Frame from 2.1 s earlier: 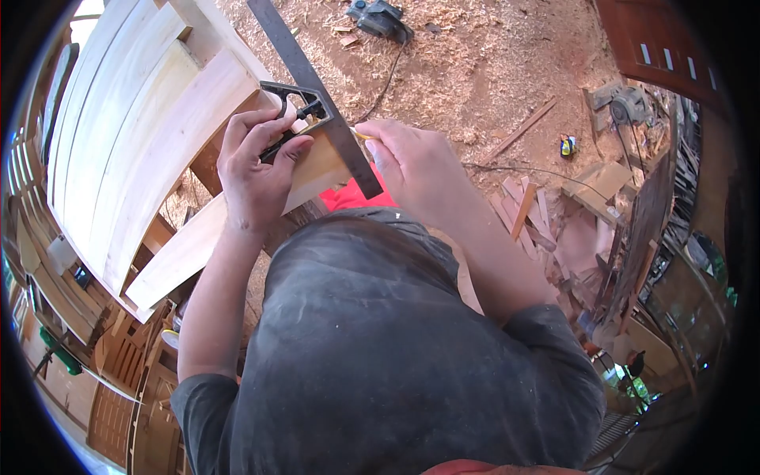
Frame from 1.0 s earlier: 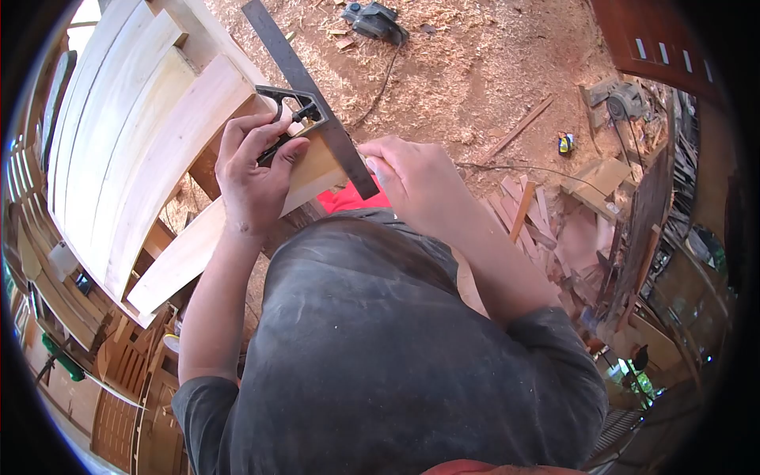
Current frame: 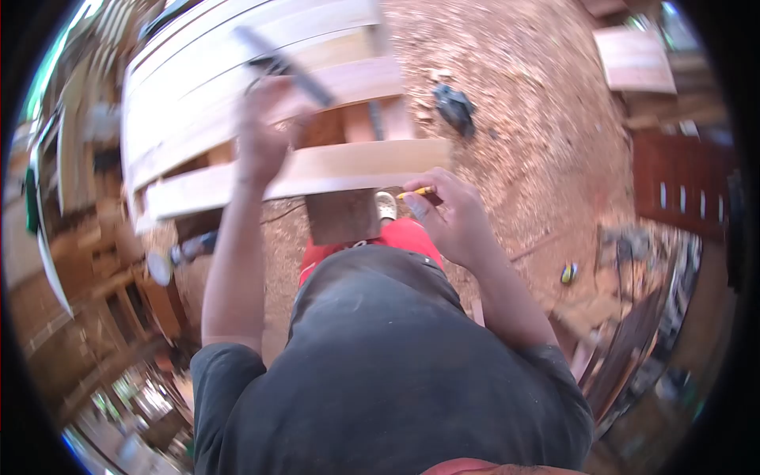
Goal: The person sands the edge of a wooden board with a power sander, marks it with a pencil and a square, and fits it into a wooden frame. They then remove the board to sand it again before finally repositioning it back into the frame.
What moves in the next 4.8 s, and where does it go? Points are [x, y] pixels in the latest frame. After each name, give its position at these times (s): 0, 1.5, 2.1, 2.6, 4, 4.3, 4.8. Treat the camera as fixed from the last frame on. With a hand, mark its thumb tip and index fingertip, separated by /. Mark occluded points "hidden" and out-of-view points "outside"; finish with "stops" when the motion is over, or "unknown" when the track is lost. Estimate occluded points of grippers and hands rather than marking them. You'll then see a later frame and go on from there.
yellow pencil: [416, 192] hidden hidden [365, 113] [375, 120] stops
orange angle grinder with sanding disc: hidden [350, 229] [544, 223] [496, 213] [488, 200] stops
pale wooden board: [297, 171] [297, 171] [297, 171] [313, 173] [319, 172] stops
left hand: [311, 112]/[290, 82] [347, 341]/[373, 310] [482, 303]/[474, 279] [381, 136]/[373, 134] [384, 138]/[374, 140] stops
right hand: [410, 197]/[409, 189] [343, 250]/[333, 189] [537, 217]/[555, 203] [487, 223]/[500, 187] [477, 212]/[494, 177] unknown

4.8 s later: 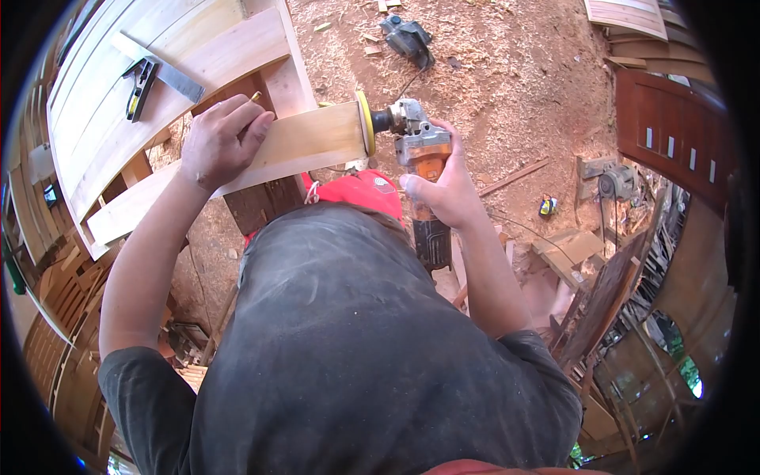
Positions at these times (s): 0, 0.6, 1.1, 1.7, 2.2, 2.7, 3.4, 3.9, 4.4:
orange angle grinder with sanding disc: [424, 159] [424, 156] [432, 173] [426, 176] [425, 173] [426, 163] [427, 163] [422, 180] [426, 184]
right hand: [404, 178]/[433, 125] [404, 174]/[433, 119] [414, 192]/[443, 139] [407, 197]/[435, 141] [407, 195]/[436, 139] [405, 184]/[435, 130] [406, 184]/[436, 129] [404, 198]/[435, 148] [406, 204]/[435, 150]

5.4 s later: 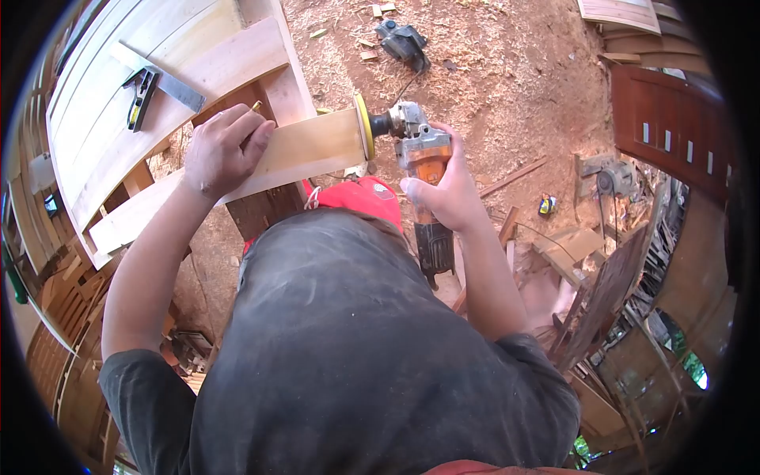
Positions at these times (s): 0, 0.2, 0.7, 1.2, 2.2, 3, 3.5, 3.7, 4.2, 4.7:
yellow pencil: [255, 107] [256, 107] [256, 106] [264, 97] hidden [226, 193] [149, 167] stops
orange angle grinder with sanding disc: [424, 162] [425, 166] [424, 157] [435, 192] [510, 193] [430, 263] [422, 61] outside outside outside
pale wooden board: [221, 173] [222, 174] [220, 175] [212, 168] [201, 161] [201, 161] [211, 175] [218, 180] [220, 183] [205, 181]
left hand: [270, 126]/[260, 130] [269, 126]/[260, 130] [270, 126]/[260, 130] [299, 132]/[280, 117] [455, 271]/[440, 260] [248, 230]/[249, 206] [164, 167]/[163, 167] [163, 164]/[163, 167] [159, 163]/[161, 171] [159, 167]/[161, 174]
right hand: [405, 182]/[435, 127] [404, 188]/[435, 133] [404, 178]/[433, 124] [416, 205]/[447, 166] [490, 187]/[521, 170] [435, 261]/[417, 239] [399, 81]/[409, 65] outside outside outside

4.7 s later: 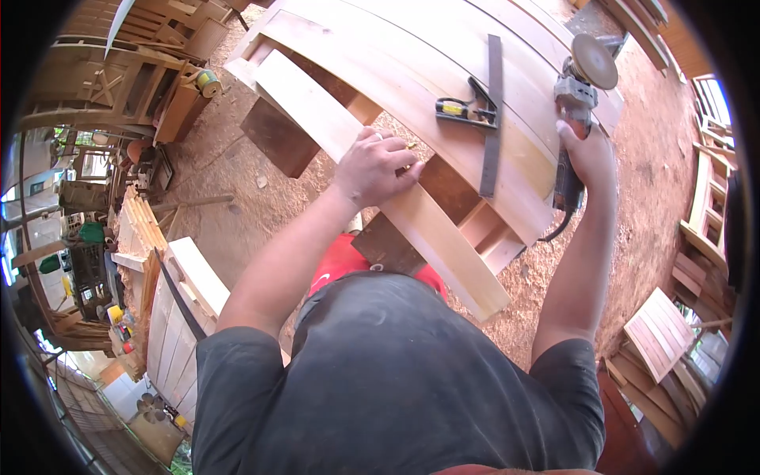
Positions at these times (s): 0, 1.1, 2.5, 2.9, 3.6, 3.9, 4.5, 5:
yellow pencil: [410, 146] hidden [286, 46] [283, 55] [285, 58] [287, 56] stops
pale wooden board: [386, 180] [374, 149] [378, 126] [377, 125] [377, 133] [378, 139] [380, 131] [371, 125]
left hand: [418, 166]/[408, 165] [281, 58]/[271, 52] [298, 78]/[294, 51] [291, 92]/[292, 57] [293, 95]/[296, 59] [297, 97]/[299, 58] [295, 94]/[297, 59] [296, 74]/[296, 52]
right hand: [561, 128]/[584, 126] [507, 289]/[525, 300] [538, 246]/[530, 255] [542, 229]/[534, 242] [515, 234]/[517, 253] [522, 222]/[516, 240] [511, 232]/[520, 253] [493, 227]/[505, 243]

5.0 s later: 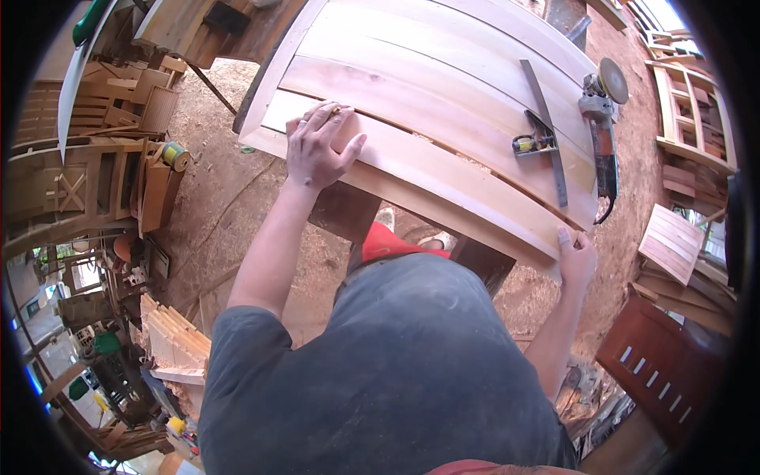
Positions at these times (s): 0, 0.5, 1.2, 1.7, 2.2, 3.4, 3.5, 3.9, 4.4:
yellow pencil: [336, 110] hidden hidden hidden [495, 184] hidden hidden hidden hidden
pale wooden board: [422, 166] [451, 180] [466, 186] [499, 202] [495, 201] [475, 192] [479, 193] [487, 195] [487, 196]
left hand: [359, 136]/[348, 110] [358, 129]/[349, 108] [393, 151]/[386, 130] [505, 215]/[501, 180] [506, 218]/[502, 181] [483, 185]/[473, 164] [484, 184]/[475, 163] [486, 186]/[479, 167] [486, 187]/[480, 166]
right hand: [560, 230]/[567, 237] [596, 237]/[597, 232] [568, 247]/[558, 243] [561, 252]/[564, 240] [559, 253]/[563, 236] [557, 249]/[564, 240] [557, 249]/[564, 242] [553, 276]/[561, 243] [558, 284]/[562, 254]

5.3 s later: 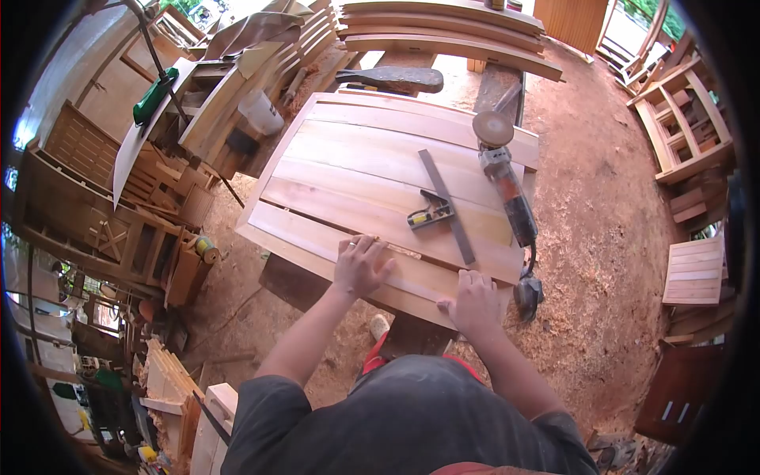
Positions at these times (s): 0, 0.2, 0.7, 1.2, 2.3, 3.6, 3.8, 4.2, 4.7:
left hand: [392, 262]/[383, 243] [393, 262]/[384, 245] [394, 262]/[387, 249] [383, 253]/[378, 243] [384, 254]/[380, 243] [389, 266]/[386, 245] [389, 263]/[386, 244] [391, 262]/[386, 246] [399, 244]/[383, 244]
right hand: [443, 303]/[464, 277] [444, 301]/[464, 277] [445, 318]/[459, 297] [445, 305]/[468, 276] [440, 304]/[468, 277] [423, 296]/[446, 271] [422, 290]/[447, 275] [427, 278]/[448, 277] [436, 259]/[450, 270]

